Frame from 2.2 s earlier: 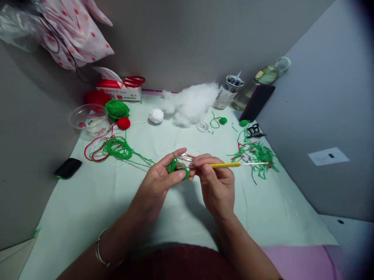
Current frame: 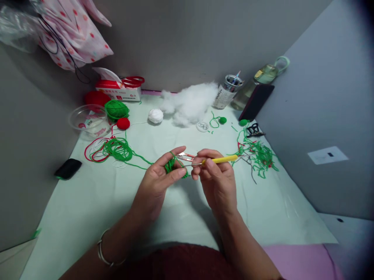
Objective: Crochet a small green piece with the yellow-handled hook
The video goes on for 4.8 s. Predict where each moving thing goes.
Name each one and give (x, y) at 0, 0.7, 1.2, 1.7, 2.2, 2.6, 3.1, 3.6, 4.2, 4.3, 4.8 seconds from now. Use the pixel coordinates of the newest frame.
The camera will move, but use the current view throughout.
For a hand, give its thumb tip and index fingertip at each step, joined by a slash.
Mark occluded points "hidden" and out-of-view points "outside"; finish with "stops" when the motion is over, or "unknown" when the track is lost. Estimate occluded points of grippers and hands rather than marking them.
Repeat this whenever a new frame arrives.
yellow-handled crochet hook: (223, 159) (221, 181) (218, 160) (227, 158) (230, 180) (213, 205) (200, 211) (224, 166) (225, 165) (227, 164) (229, 164)
left hand: (188, 166)/(185, 148) (186, 163)/(187, 152) (192, 171)/(184, 148) (186, 169)/(183, 150) (185, 169)/(182, 152) (184, 167)/(178, 147) (187, 169)/(184, 150) (188, 167)/(183, 148) (187, 167)/(178, 145) (185, 166)/(177, 146) (186, 167)/(174, 142)
right hand: (205, 159)/(198, 157) (196, 167)/(189, 165) (199, 159)/(194, 159) (209, 159)/(200, 165) (199, 174)/(189, 176) (189, 179)/(178, 177) (187, 179)/(177, 173) (200, 165)/(191, 165) (202, 164)/(194, 164) (207, 163)/(196, 164) (206, 162)/(196, 163)

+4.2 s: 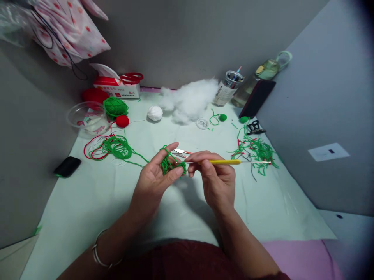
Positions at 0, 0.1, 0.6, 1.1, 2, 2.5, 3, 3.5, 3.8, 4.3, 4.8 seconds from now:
yellow-handled crochet hook: (224, 162) (226, 161) (228, 161) (231, 166) (222, 157) (223, 155) (269, 190) (212, 164) (190, 157) (183, 153) (183, 172)
small green crochet piece: (182, 168) (181, 168) (183, 168) (182, 169) (186, 171) (193, 175) (202, 206) (185, 176) (173, 166) (170, 161) (173, 159)
left hand: (186, 164)/(177, 142) (184, 163)/(176, 143) (185, 164)/(173, 139) (185, 166)/(170, 139) (187, 171)/(181, 145) (97, 169)/(93, 150) (178, 182)/(197, 211) (189, 166)/(190, 157) (177, 159)/(177, 160) (172, 154)/(170, 155) (177, 160)/(173, 157)
right hand: (202, 161)/(193, 161) (206, 159)/(195, 161) (206, 159)/(195, 159) (207, 165)/(195, 168) (204, 158)/(195, 161) (212, 154)/(203, 163) (239, 185)/(220, 189) (189, 163)/(180, 167) (182, 160)/(180, 158) (171, 163)/(171, 171) (177, 152)/(179, 160)

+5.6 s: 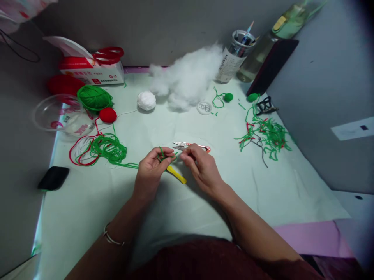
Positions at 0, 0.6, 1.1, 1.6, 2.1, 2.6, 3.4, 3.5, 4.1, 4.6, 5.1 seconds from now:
yellow-handled crochet hook: (176, 174) (180, 177) (182, 174) (178, 190) (174, 184) (172, 190) (172, 193) (172, 193) (174, 190) (176, 193) (176, 188)
small green crochet piece: (174, 158) (174, 164) (176, 161) (176, 167) (179, 165) (175, 165) (176, 167) (176, 168) (178, 172) (178, 175) (176, 171)
left hand: (175, 156)/(171, 152) (176, 158)/(171, 148) (175, 156)/(169, 147) (181, 170)/(178, 152) (179, 164)/(178, 151) (182, 168)/(179, 156) (183, 171)/(179, 159) (183, 173)/(178, 160) (186, 166)/(180, 169) (182, 167)/(175, 170) (176, 165)/(174, 166)
right hand: (181, 154)/(183, 160) (180, 157)/(173, 157) (181, 156)/(183, 161) (181, 157)/(186, 163) (184, 151)/(188, 158) (179, 156)/(185, 165) (181, 156)/(187, 165) (182, 156)/(189, 164) (182, 159)/(184, 168) (185, 153)/(189, 166) (184, 157)/(194, 164)

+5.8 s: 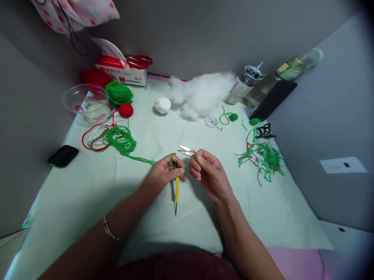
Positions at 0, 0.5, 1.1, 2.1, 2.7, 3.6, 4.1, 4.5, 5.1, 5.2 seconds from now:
yellow-handled crochet hook: (177, 190) (178, 181) (175, 180) (175, 184) (177, 188) (176, 186) (173, 183) (168, 184) stops
small green crochet piece: (184, 170) (182, 163) (183, 162) (180, 163) (187, 170) (186, 171) (183, 163) stops
left hand: (188, 169)/(182, 168) (182, 160)/(179, 160) (182, 164)/(183, 167) (183, 166)/(179, 163) (184, 169)/(185, 169) (184, 167)/(185, 168) (185, 163)/(182, 164) stops
right hand: (196, 153)/(200, 165) (191, 161)/(189, 163) (187, 162)/(187, 167) (187, 164)/(179, 163) (183, 164)/(185, 166) (184, 163)/(188, 166) (186, 164)/(186, 165) stops

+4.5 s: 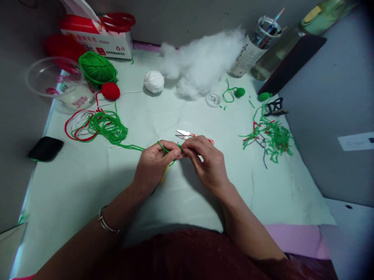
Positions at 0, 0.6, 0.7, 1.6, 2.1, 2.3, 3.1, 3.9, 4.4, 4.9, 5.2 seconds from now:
yellow-handled crochet hook: (164, 174) (163, 174) (163, 174) (159, 178) (158, 176) (157, 173) (158, 174) (167, 178) (280, 160) hidden hidden
small green crochet piece: (180, 148) (180, 150) (180, 151) (174, 157) (171, 153) (169, 151) (173, 153) (166, 144) (208, 144) (239, 136) hidden
red-handled thread snips: (193, 136) (193, 136) (193, 136) (193, 136) (192, 138) (197, 134) (188, 148) (226, 118) stops
left hand: (181, 151)/(177, 152) (180, 151)/(176, 149) (182, 151)/(176, 150) (178, 151)/(170, 146) (173, 144)/(165, 144) (170, 141)/(162, 142) (175, 144)/(165, 144) (170, 141)/(166, 137) (232, 154)/(206, 143) unknown
right hand: (186, 148)/(181, 154) (185, 150)/(183, 154) (184, 149)/(183, 154) (192, 148)/(187, 152) (199, 141)/(192, 136) (203, 136)/(193, 136) (181, 147)/(178, 152) (168, 175)/(150, 174) (229, 152)/(227, 147) unknown

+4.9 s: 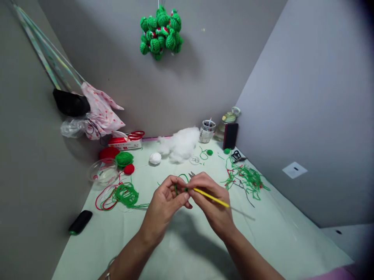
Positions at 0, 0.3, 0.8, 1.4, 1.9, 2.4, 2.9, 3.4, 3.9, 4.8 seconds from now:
yellow-handled crochet hook: (210, 197) (234, 175) (211, 187) (210, 190) (206, 187) (205, 181) (207, 179) (201, 206) (215, 176) (211, 175)
small green crochet piece: (182, 187) (220, 179) (189, 190) (188, 182) (186, 182) (187, 185) (187, 183) (185, 185) (186, 186) (190, 185)
left hand: (194, 190)/(187, 187) (136, 172)/(133, 170) (169, 170)/(179, 159) (192, 181)/(189, 171) (188, 179)/(185, 172) (189, 179)/(187, 172) (189, 182)/(185, 171) (191, 184)/(184, 171) (189, 184)/(190, 175) (191, 183)/(191, 177)
right hand: (188, 189)/(186, 187) (219, 174)/(221, 175) (189, 188)/(191, 187) (190, 182)/(189, 182) (188, 183)/(189, 180) (191, 180)/(189, 179) (194, 178)/(190, 178) (188, 189)/(183, 179) (203, 178)/(198, 181) (202, 175)/(197, 178)

